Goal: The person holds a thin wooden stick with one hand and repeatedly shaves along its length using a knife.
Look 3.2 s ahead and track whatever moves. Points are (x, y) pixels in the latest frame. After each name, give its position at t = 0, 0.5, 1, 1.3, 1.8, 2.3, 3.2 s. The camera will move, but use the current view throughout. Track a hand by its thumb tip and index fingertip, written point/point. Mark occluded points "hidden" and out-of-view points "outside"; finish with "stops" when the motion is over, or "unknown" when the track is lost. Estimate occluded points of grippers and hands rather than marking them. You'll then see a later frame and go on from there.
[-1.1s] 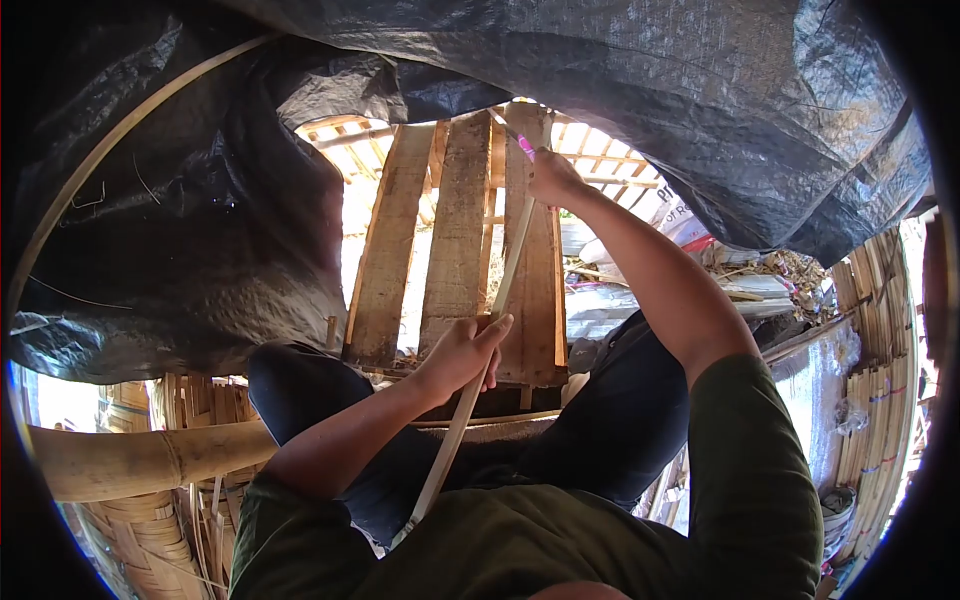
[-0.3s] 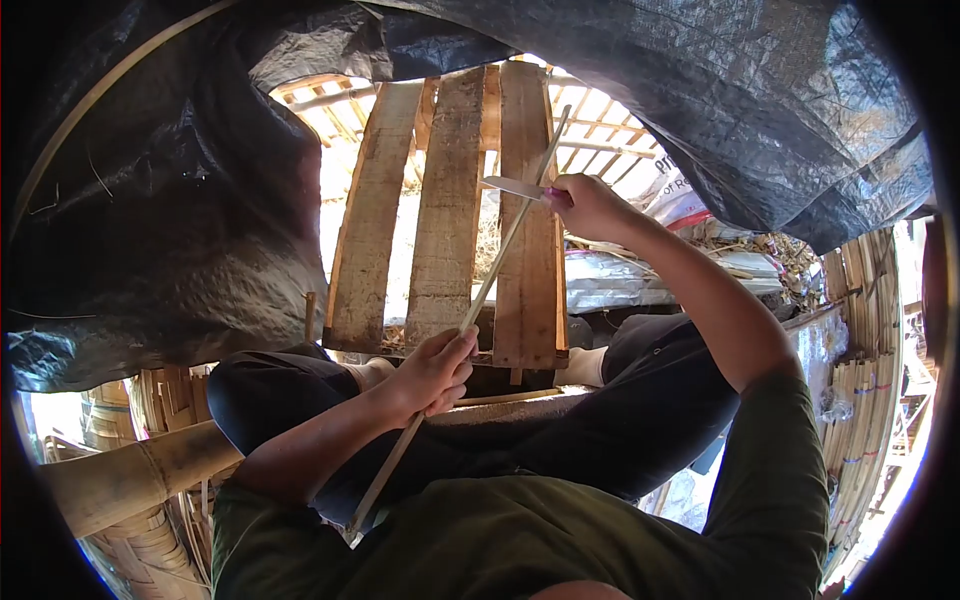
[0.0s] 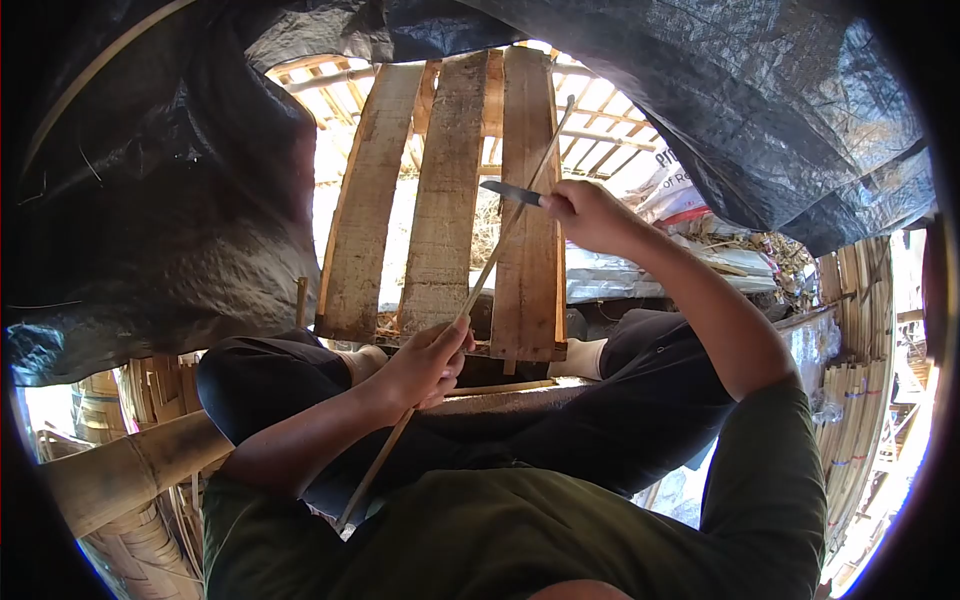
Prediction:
long thin wooden stick: (468, 307) (462, 312) (459, 310) (460, 310) (459, 311) (467, 304) (500, 343)
knife with pink handle: (537, 199) (545, 187) (539, 191) (533, 198) (535, 197) (542, 188) (585, 228)
left hand: (464, 316)/(469, 354) (461, 322)/(452, 365) (460, 329)/(445, 366) (461, 325)/(448, 360) (461, 325)/(444, 365) (463, 328)/(448, 365) (494, 352)/(493, 398)
right hand: (544, 204)/(561, 215) (545, 184)/(570, 218) (527, 182)/(558, 220) (535, 190)/(561, 225) (535, 190)/(562, 223) (541, 187)/(572, 219) (607, 243)/(605, 249)

